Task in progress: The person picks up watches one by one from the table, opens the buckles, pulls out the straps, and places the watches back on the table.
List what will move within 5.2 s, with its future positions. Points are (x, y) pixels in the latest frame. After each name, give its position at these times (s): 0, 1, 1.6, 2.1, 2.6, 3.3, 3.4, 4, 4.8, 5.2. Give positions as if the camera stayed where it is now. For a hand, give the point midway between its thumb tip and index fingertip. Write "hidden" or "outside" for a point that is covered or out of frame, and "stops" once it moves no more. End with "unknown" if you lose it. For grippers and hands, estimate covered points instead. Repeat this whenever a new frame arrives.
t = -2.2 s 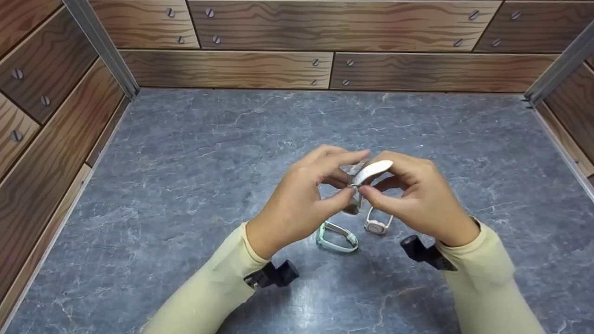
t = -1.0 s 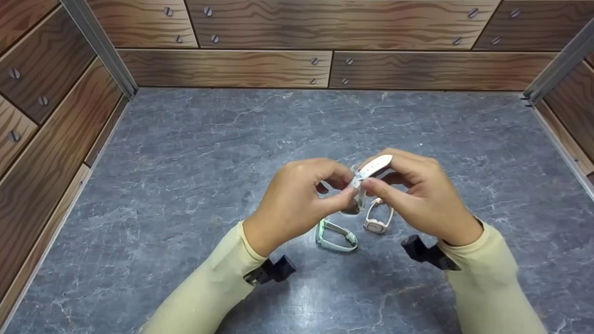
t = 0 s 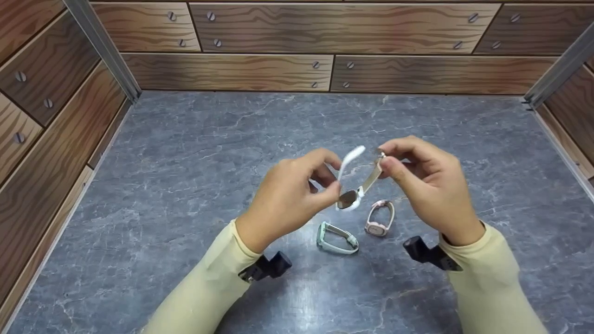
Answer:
white wristwatch: (352, 193) (328, 206) (286, 207) (277, 203) (283, 183) (283, 183) (283, 183) (283, 183) (283, 183) hidden
mint green wristwatch: (336, 239) (336, 239) (336, 239) (336, 239) (336, 239) (336, 239) (336, 239) (338, 242) (342, 211) (343, 169)
left hand: (349, 183) (329, 170) (292, 172) (285, 186) (282, 160) (340, 183) (347, 203) (348, 236) (347, 205) (347, 166)
right hand: (386, 162) (359, 167) (309, 170) (301, 177) (356, 164) (386, 167) (385, 170) (378, 178) stops

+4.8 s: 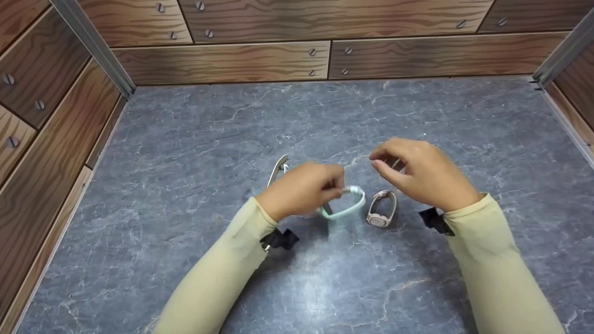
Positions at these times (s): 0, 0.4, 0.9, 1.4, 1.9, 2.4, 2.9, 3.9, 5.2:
mint green wristwatch: (342, 204) (340, 162) (342, 159) (338, 171) (334, 178) (334, 170) (335, 175) (336, 174) (334, 182)
left hand: (347, 198) (345, 157) (347, 162) (354, 169) (354, 174) (345, 171) stops
right hand: (378, 168) (377, 166) (363, 147) (351, 162) (352, 171) (347, 167) (350, 167) (357, 159) (357, 175)

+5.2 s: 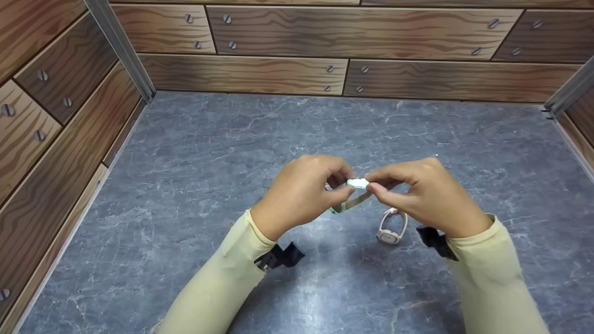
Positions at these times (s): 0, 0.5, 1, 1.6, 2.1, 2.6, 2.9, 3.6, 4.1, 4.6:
left hand: (359, 190) (361, 191) (365, 191) (365, 196) (362, 196) (361, 206) (354, 211) (363, 199) (362, 191) (363, 198)
right hand: (373, 191) (375, 192) (378, 188) (382, 185) (383, 182) (383, 181) (380, 184) (373, 192) stops

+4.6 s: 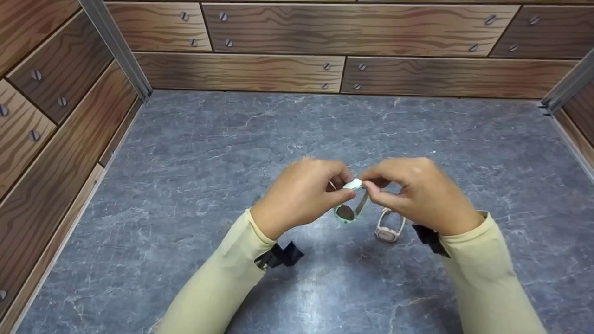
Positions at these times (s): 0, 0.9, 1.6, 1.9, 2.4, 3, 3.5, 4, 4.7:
mint green wristwatch: (350, 202) (351, 208) (352, 210) (356, 212) (347, 214) (350, 215) (356, 213) (348, 202) (348, 214)
right hand: (369, 187) (375, 195) (377, 195) (377, 190) (369, 197) (379, 199) (381, 191) (369, 189) (371, 201)

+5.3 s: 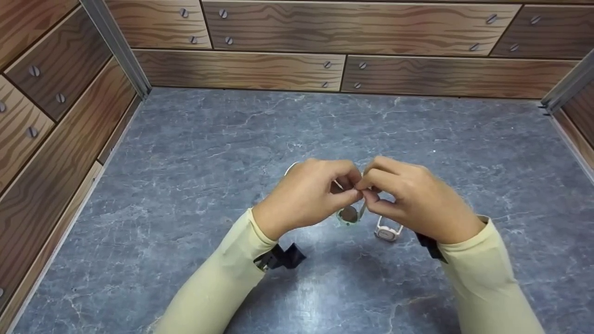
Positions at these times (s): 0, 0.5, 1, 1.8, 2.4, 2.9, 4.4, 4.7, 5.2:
mint green wristwatch: (351, 209) (354, 205) (351, 204) (345, 214) (348, 212) (355, 207) (353, 203) (354, 203) (359, 199)
right hand: (372, 195) (375, 187) (369, 187) (365, 205) (368, 198) (373, 189) (369, 186) (370, 187) (372, 179)

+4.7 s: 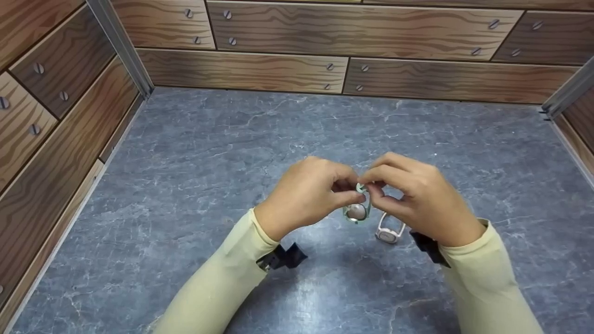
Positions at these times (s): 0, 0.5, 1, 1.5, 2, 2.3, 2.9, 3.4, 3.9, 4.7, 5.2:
mint green wristwatch: (356, 205) (361, 201) (365, 193) (358, 196) (355, 199) (353, 200) (352, 202) (351, 202) (359, 198) (358, 198) (358, 193)
left hand: (369, 200) (369, 197) (374, 191) (373, 185) (372, 187) (371, 188) (371, 190) (368, 191) (371, 187) (373, 186) (372, 180)
right hand: (373, 189) (374, 180) (380, 172) (375, 176) (373, 178) (371, 178) (370, 181) (370, 182) (380, 175) (371, 176) (368, 175)

